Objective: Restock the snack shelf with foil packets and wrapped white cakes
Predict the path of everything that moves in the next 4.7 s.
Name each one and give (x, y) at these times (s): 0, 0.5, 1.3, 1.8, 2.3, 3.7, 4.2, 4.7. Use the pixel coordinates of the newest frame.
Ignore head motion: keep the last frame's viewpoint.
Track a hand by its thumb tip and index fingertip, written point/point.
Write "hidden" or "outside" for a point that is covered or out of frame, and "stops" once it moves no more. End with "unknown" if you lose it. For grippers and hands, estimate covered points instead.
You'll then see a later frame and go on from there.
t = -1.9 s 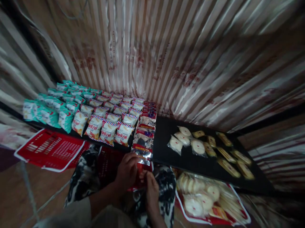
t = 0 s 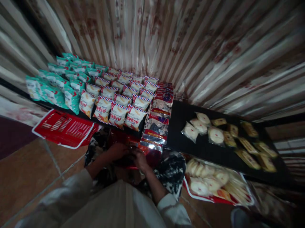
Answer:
red and silver foil packet: (132, 151) (133, 159) (157, 158) (169, 120) (163, 118) (162, 115) stops
left hand: (128, 151)/(127, 154) (127, 142)/(130, 137) (149, 147)/(147, 148) (159, 129)/(161, 119) (158, 128)/(159, 120) unknown
right hand: (131, 157)/(128, 154) (140, 161)/(138, 164) (164, 167)/(159, 159) (176, 123)/(173, 121) (171, 119)/(174, 113) (129, 161)/(126, 156) (129, 163)/(125, 163) (131, 170)/(128, 162)

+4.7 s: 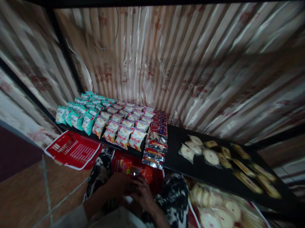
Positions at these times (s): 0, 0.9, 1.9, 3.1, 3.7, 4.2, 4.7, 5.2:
red and silver foil packet: (134, 178) (154, 170) (169, 140) (158, 141) stops
left hand: (129, 186)/(131, 187) (143, 168)/(145, 157) (159, 144)/(162, 138) (151, 150)/(154, 142) (153, 153)/(157, 144) (153, 154)/(157, 146) (154, 155)/(158, 146) (155, 159)/(156, 147)
right hand: (133, 194)/(130, 185) (154, 174)/(153, 170) (174, 141)/(181, 135) (163, 143)/(164, 139) (164, 145)/(165, 140) (163, 145)/(163, 139) (159, 138)/(158, 133) (159, 139)/(159, 134)

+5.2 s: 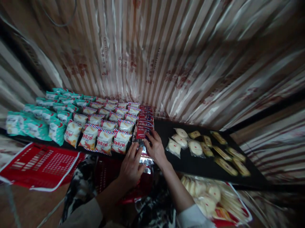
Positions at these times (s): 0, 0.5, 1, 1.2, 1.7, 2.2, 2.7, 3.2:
red and silver foil packet: (144, 142) (145, 143) (144, 142) (148, 138) (162, 136) (162, 137) (149, 135) (143, 132)
left hand: (142, 163)/(143, 149) (139, 159)/(140, 147) (137, 160)/(137, 148) (133, 157)/(135, 147) (150, 169)/(150, 149) (151, 162)/(150, 147) (147, 170)/(149, 157) (143, 166)/(148, 155)
right hand: (145, 139)/(145, 133) (150, 140)/(150, 134) (151, 140)/(153, 132) (159, 137)/(162, 131) (174, 136)/(177, 133) (174, 136)/(177, 134) (160, 132)/(164, 129) (150, 127)/(148, 123)

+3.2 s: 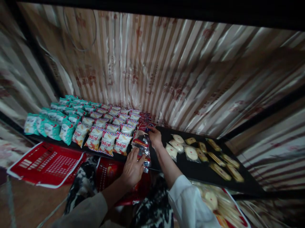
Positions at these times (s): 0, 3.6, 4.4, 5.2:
red and silver foil packet: hidden (119, 188) (123, 166) (150, 144)
left hand: (141, 165)/(146, 155) (114, 189)/(115, 190) unknown
right hand: (148, 131)/(147, 127) (122, 200)/(115, 202) (132, 167)/(133, 174) (156, 146)/(160, 138)

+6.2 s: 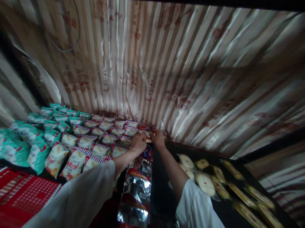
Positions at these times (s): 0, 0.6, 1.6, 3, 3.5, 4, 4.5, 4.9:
red and silver foil packet: hidden hidden hidden hidden outside outside (152, 187) (151, 151)
left hand: (144, 140)/(148, 140) (145, 145)/(149, 139) (148, 169)/(153, 165) outside outside (113, 205)/(119, 191) (137, 203)/(143, 181) (146, 174)/(150, 164)
right hand: (151, 133)/(151, 131) (149, 132)/(148, 131) (152, 154)/(148, 148) outside outside outside (158, 192)/(157, 184) (157, 152)/(156, 150)

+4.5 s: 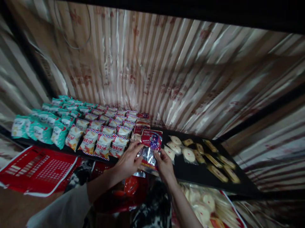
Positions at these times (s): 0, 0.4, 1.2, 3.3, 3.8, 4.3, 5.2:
red and silver foil packet: (150, 151) (149, 130) (144, 125) stops
red and silver foil packet: hidden hidden hidden hidden hidden (113, 204) (144, 163)
left hand: (140, 156)/(144, 145) (146, 143)/(149, 137) (146, 136)/(148, 131) unknown
right hand: (154, 151)/(153, 149) (154, 129)/(153, 129) (148, 123)/(148, 120) (114, 208)/(112, 206) (117, 209)/(112, 199) (113, 210)/(109, 202) (151, 162)/(150, 159)

